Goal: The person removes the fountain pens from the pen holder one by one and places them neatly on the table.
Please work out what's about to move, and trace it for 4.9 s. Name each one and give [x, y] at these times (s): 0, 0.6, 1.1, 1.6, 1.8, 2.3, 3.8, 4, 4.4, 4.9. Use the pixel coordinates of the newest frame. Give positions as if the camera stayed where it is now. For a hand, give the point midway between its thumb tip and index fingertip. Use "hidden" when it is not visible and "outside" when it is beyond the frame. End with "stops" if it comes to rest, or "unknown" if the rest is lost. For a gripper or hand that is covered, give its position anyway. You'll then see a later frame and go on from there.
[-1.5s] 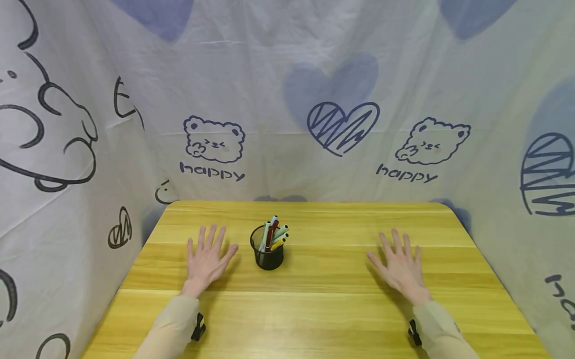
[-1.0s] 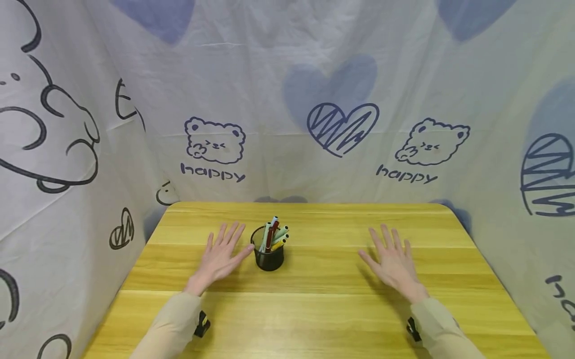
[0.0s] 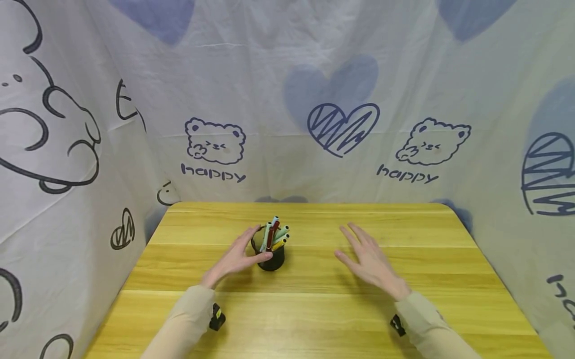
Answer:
yellow fountain pen: [278, 245] [278, 245] [278, 245] [278, 245] [278, 245] [281, 250] [282, 249] [285, 247] [293, 244] [304, 242]
right hand: [335, 235] [323, 242] [307, 245] [289, 244] [286, 244] [282, 243] [292, 236] [294, 236] [304, 232] [317, 228]

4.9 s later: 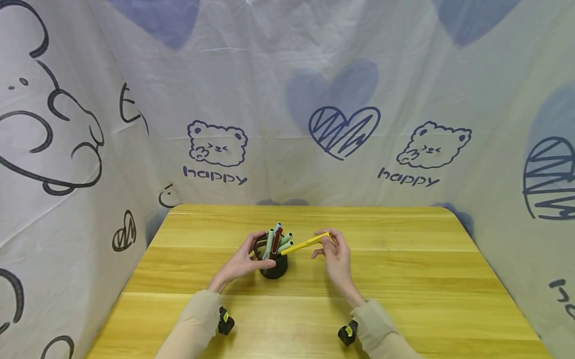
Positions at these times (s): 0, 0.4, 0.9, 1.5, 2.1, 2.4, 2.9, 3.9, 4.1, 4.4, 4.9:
yellow fountain pen: [305, 244] [316, 244] [323, 247] [327, 259] [328, 265] [328, 269] stops
right hand: [318, 231] [332, 230] [338, 232] [327, 244] [325, 251] [323, 257] stops

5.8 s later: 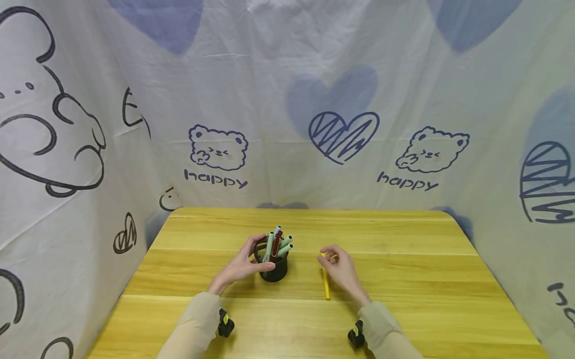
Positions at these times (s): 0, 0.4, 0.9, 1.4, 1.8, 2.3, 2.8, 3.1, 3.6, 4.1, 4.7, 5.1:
mint green fountain pen: [283, 250] [283, 250] [283, 250] [283, 250] [283, 251] [283, 251] [283, 250] [285, 248] [290, 244] [301, 237] [308, 233] [310, 233]
right hand: [316, 251] [300, 248] [291, 246] [288, 244] [284, 244] [283, 243] [286, 241] [289, 237] [295, 231] [311, 221] [315, 219] [312, 224]

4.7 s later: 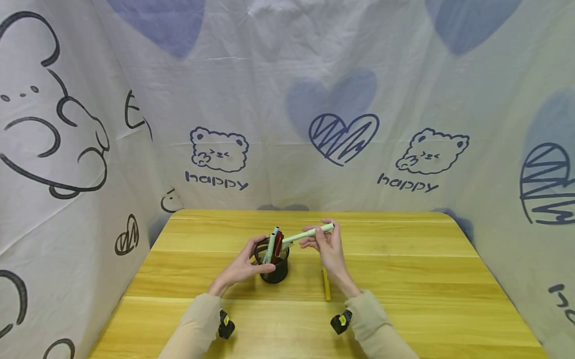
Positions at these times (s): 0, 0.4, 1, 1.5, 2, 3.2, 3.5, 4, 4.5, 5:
mint green fountain pen: [308, 234] [311, 234] [324, 238] [336, 247] [344, 257] [346, 273] [346, 275] [344, 277] stops
right hand: [315, 221] [312, 225] [322, 231] [329, 234] [334, 239] [338, 257] [337, 259] [335, 262] stops

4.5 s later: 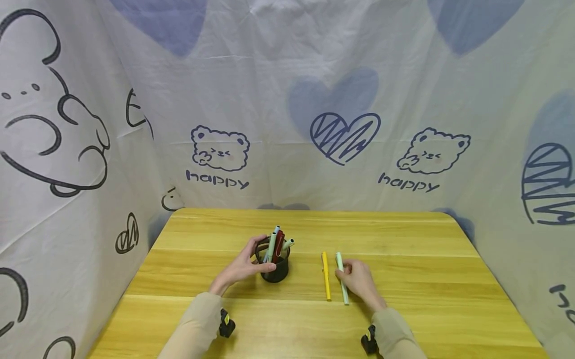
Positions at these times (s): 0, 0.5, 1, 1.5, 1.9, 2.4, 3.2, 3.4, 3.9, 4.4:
right hand: [333, 262] [333, 262] [334, 262] [334, 262] [334, 261] [334, 261] [307, 244] [296, 241] [286, 241] [284, 242]

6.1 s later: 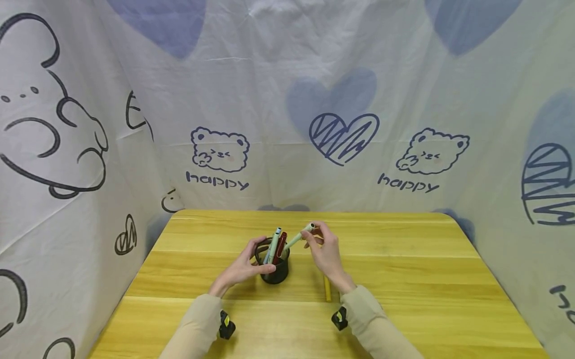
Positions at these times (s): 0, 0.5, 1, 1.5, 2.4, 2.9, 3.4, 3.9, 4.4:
mint green fountain pen: [296, 239] [305, 235] [319, 233] [330, 234] [350, 252] [357, 262] [359, 269] [359, 274] [359, 277]
right hand: [300, 228] [309, 223] [320, 218] [322, 227] [341, 242] [348, 248] [350, 253] [350, 257] [350, 261]

